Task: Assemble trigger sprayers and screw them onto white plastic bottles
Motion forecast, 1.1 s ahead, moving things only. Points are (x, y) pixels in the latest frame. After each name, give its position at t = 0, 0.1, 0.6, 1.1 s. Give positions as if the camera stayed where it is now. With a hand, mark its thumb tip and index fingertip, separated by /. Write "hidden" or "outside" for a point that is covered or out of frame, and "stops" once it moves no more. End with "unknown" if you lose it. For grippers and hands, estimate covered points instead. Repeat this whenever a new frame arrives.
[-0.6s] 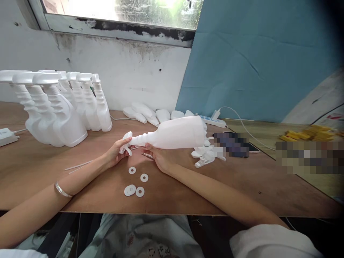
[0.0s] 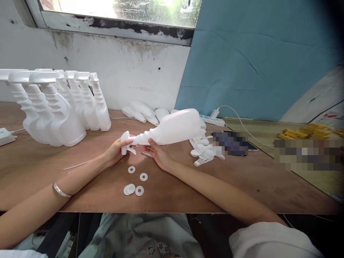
white plastic bottle: (170, 128) (170, 128) (169, 128) (162, 135)
left hand: (134, 140)/(136, 138) (134, 140)/(136, 139) (135, 137)/(136, 145) (137, 144)/(128, 135)

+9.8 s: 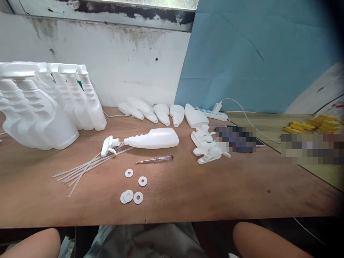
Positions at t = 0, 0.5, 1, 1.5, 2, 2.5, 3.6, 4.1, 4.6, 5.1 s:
white trigger sprayer head: (109, 145) (109, 145) (110, 146) (111, 146) (115, 144) (116, 141) (112, 136) stops

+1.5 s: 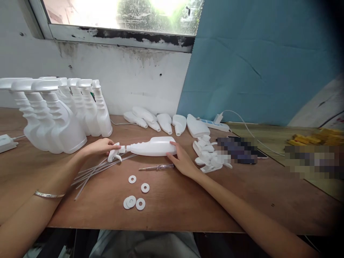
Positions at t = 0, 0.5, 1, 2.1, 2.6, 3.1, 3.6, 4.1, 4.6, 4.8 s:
white trigger sprayer head: (115, 152) (119, 150) (120, 148) (117, 142) (116, 143) (116, 142) (115, 141) (116, 141) (117, 139) (118, 139)
left hand: (122, 147)/(113, 154) (124, 143)/(122, 145) (125, 141)/(123, 142) (123, 136)/(120, 143) (123, 136)/(121, 142) (123, 136)/(121, 142) (121, 135)/(119, 141) (123, 135)/(120, 139) (122, 134)/(121, 136) (122, 134)/(121, 136)
right hand: (168, 153)/(170, 143) (173, 157)/(172, 144) (176, 156)/(174, 144) (171, 152)/(172, 143) (173, 151)/(172, 142) (173, 150)/(177, 139) (172, 151)/(175, 140) (173, 151)/(176, 140) (175, 149)/(178, 138) (177, 147)/(179, 137)

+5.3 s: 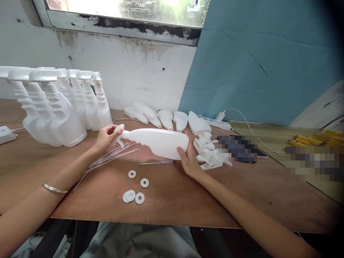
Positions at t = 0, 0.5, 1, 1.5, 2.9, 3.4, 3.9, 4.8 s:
white plastic bottle: (160, 143) (160, 143) (162, 143) (159, 148) (155, 149) (157, 148) stops
white trigger sprayer head: (119, 134) (119, 134) (120, 135) (118, 136) (112, 136) (114, 136) (115, 138) (117, 140)
left hand: (124, 129)/(122, 131) (125, 129)/(123, 130) (126, 130)/(125, 132) (124, 130)/(122, 133) (126, 133)/(121, 133) (126, 132)/(123, 132) (125, 130)/(124, 133) (128, 133)/(124, 137)
right hand: (179, 146)/(186, 130) (187, 142)/(179, 133) (187, 141)/(185, 131) (182, 148)/(179, 133) (179, 147)/(177, 138) unknown

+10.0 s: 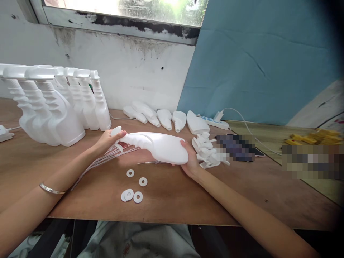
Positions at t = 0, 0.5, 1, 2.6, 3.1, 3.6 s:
white plastic bottle: (160, 147) (161, 145) (161, 146) hidden (102, 109) hidden
white trigger sprayer head: (116, 135) (116, 131) (114, 135) hidden (80, 54) hidden
left hand: (128, 132)/(128, 137) (128, 140)/(127, 131) (122, 132)/(123, 130) unknown
right hand: (180, 141)/(176, 140) (181, 140)/(175, 139) (179, 141)/(171, 140) (174, 145)/(165, 150) (169, 149)/(164, 156) (168, 149)/(163, 157)

